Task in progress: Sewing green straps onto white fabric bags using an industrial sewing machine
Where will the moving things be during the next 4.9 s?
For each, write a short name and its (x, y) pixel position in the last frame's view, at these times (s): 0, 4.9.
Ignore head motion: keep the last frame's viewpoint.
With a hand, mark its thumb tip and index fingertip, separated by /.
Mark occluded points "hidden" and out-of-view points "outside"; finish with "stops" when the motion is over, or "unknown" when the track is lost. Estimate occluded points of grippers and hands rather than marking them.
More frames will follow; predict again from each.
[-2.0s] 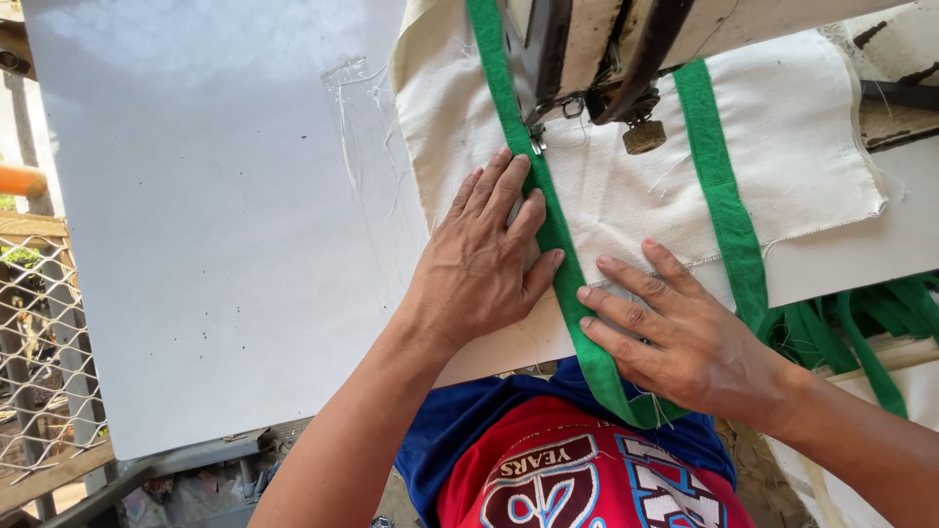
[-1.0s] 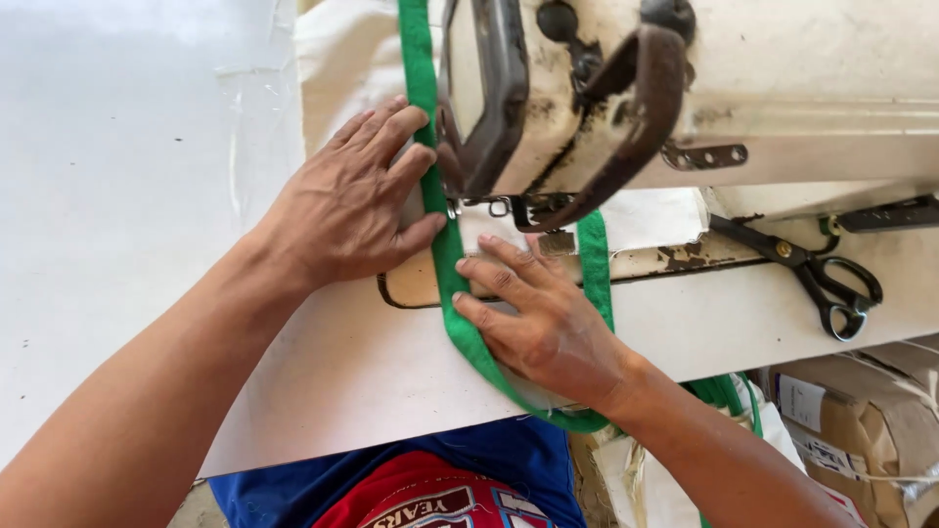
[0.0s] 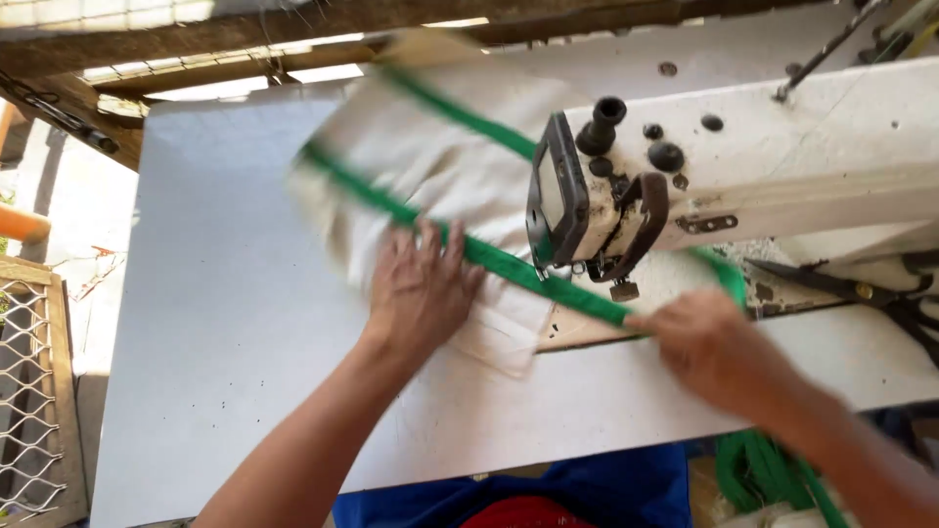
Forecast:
white fabric bag with green straps: (440, 183) (456, 395)
left hand: (480, 266)/(458, 220) (518, 318)/(531, 295)

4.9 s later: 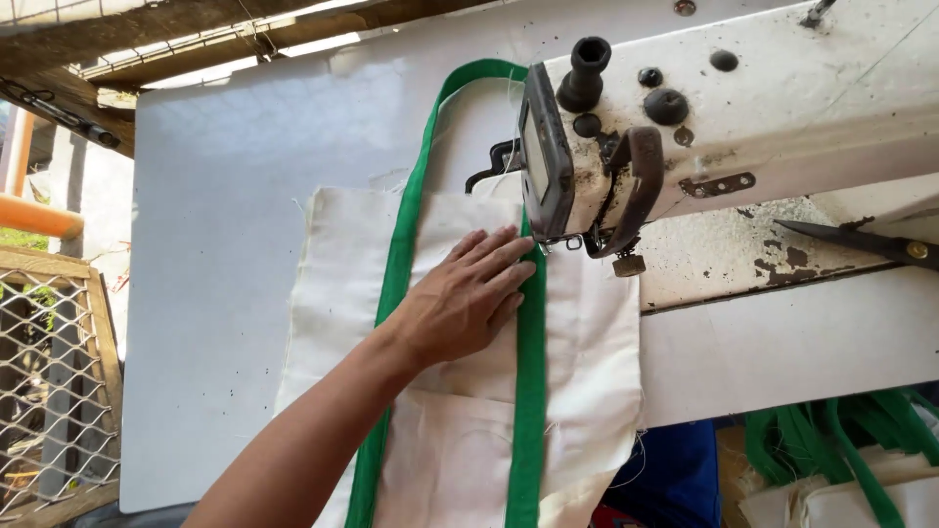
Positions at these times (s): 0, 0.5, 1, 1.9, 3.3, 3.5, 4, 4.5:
white fabric bag with green straps: (458, 374) (478, 389) (484, 396) (475, 357) (487, 370) (487, 375) (471, 296) (451, 217)
left hand: (519, 292)/(532, 267) (529, 296)/(541, 267) (531, 292)/(538, 266) (562, 347)/(541, 276) (557, 437)/(575, 400) (580, 422)/(564, 404) (565, 353)/(555, 319) (544, 268)/(539, 222)

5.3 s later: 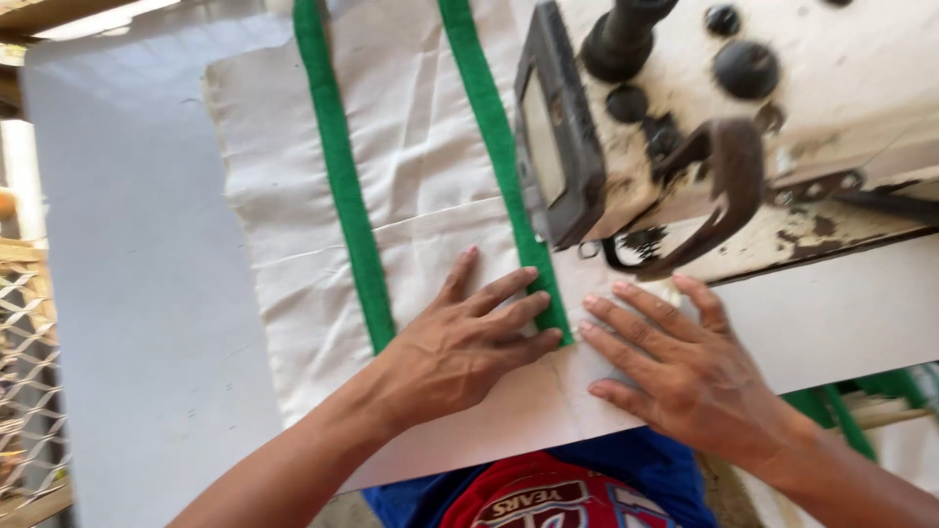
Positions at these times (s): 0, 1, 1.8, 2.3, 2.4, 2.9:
white fabric bag with green straps: (418, 183) (399, 133) (397, 116) (390, 123) (390, 124) (332, 165)
left hand: (509, 347)/(558, 333) (486, 300)/(543, 277) (499, 243)/(529, 240) (501, 241)/(529, 236) (475, 230)/(531, 219) (418, 281)/(401, 216)
right hand: (590, 379)/(581, 325) (588, 324)/(582, 272) (928, 202)/outside (929, 210)/outside (933, 212)/outside (931, 213)/outside

